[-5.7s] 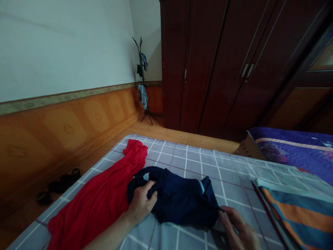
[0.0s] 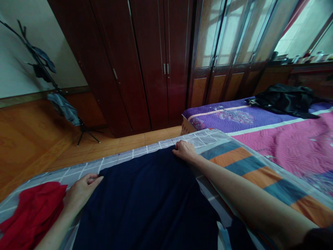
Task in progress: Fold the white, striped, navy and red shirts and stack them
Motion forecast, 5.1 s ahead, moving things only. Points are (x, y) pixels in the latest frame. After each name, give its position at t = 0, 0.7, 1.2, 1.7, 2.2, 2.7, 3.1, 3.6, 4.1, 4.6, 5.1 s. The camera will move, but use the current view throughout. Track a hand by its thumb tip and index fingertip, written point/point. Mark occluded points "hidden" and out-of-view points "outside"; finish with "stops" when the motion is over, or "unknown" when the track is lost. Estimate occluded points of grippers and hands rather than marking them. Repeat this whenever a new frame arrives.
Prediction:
navy polo shirt: (151, 208) (149, 210) (150, 209) (152, 202) (149, 198) (151, 199) (152, 202) (151, 208) (151, 210) (150, 216) (146, 240)
left hand: (101, 176)/(97, 178) (96, 174)/(92, 173) (97, 181)/(98, 181) (88, 179)/(97, 168) (97, 179)/(100, 173) (92, 181)/(97, 172) (90, 181)/(99, 168) (88, 181)/(100, 168) (93, 178)/(100, 167) stops
right hand: (175, 150)/(177, 150) (178, 145)/(178, 146) (177, 147)/(178, 149) (175, 142)/(177, 144) (175, 148)/(179, 151) (175, 148)/(178, 151) (174, 145)/(177, 148) (175, 147)/(177, 148) (176, 146)/(179, 147) (174, 147)/(176, 148) (189, 170)/(193, 171)

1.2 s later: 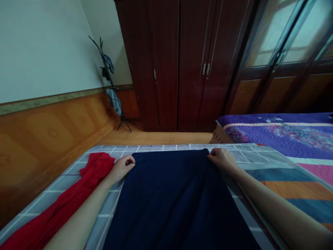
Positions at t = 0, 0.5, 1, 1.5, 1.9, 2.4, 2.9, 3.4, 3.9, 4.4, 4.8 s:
navy polo shirt: (174, 207) (176, 200) (174, 196) (176, 197) (176, 200) (175, 206) (174, 208) (172, 213) (168, 233) (166, 246) outside
left hand: (135, 164)/(135, 164) (129, 160)/(135, 154) (135, 162)/(136, 158) (131, 162)/(134, 156) (129, 161)/(136, 153) (128, 162)/(136, 154) (131, 160)/(136, 153) (131, 161)/(135, 153) (132, 160)/(135, 154) (128, 221)/(138, 204) outside
right hand: (210, 155)/(211, 157) (209, 150)/(210, 152) (207, 155)/(212, 160) (207, 156)/(210, 160) (207, 153)/(210, 156) (207, 154)/(210, 157) (209, 154)/(212, 156) (207, 154)/(209, 156) (226, 184)/(230, 187) outside outside

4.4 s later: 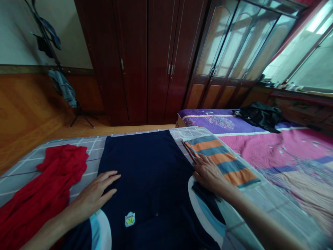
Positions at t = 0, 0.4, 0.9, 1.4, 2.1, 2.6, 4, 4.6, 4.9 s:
left hand: (114, 186)/(120, 175) outside/(140, 233) outside/(154, 239) outside outside outside (172, 217)/(173, 216) (176, 227)/(181, 210) (175, 224)/(183, 206)
right hand: (196, 172)/(195, 173) (201, 184)/(193, 184) (197, 213)/(191, 192) (210, 207)/(212, 193) (219, 202)/(216, 202) (220, 194)/(223, 202) (213, 239)/(214, 241) (192, 168)/(189, 170) (190, 172)/(188, 173)

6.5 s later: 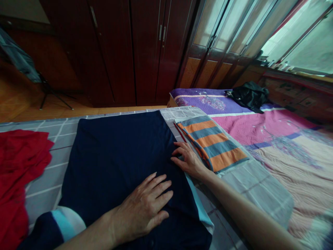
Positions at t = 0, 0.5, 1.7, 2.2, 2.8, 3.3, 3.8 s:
left hand: (168, 214)/(175, 195) (168, 214)/(175, 195) (165, 208)/(172, 195) (163, 204)/(170, 196) (163, 190)/(164, 192) (163, 193)/(163, 195) (149, 191)/(151, 186)
right hand: (173, 158)/(173, 156) (172, 159)/(172, 157) (203, 227)/(191, 210) (207, 225)/(206, 219) (212, 232)/(206, 232) (208, 227)/(204, 228) (179, 202)/(181, 211)

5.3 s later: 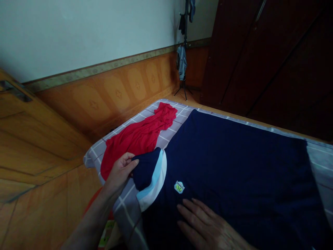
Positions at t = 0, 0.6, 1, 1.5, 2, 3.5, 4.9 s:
navy polo shirt: (221, 184) (230, 188) (228, 184) (218, 179) (215, 175) (216, 177) (222, 182)
left hand: (140, 158)/(136, 160) (166, 170)/(171, 170) (178, 156)/(180, 156) (175, 149)/(177, 149) (171, 150)/(172, 152) (172, 152)/(175, 149) (157, 210)/(172, 201)
right hand: (192, 242)/(177, 226) (206, 212)/(194, 191) (199, 228)/(186, 198) (189, 217)/(182, 190) (193, 191)/(184, 176) (204, 189)/(189, 180) (201, 189)/(193, 189)

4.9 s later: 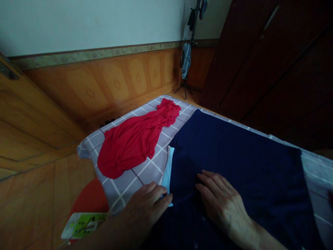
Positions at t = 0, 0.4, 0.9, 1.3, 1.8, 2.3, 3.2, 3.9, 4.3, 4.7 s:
navy polo shirt: (226, 184) (225, 185) (226, 181) (224, 177) (224, 177) (222, 176) (223, 182) (216, 196) (212, 209) (210, 213)
left hand: (158, 207)/(173, 199) (161, 201)/(176, 191) (176, 152)/(177, 149) (177, 147)/(174, 147) (180, 151)/(179, 150) (187, 186)/(191, 167) (183, 216)/(203, 173) outside outside outside
right hand: (206, 189)/(196, 188) (207, 193)/(196, 190) (208, 194)/(194, 191) (208, 192)/(195, 189) (204, 199)/(192, 191) (203, 199)/(191, 197) (198, 192)/(198, 196) outside outside outside

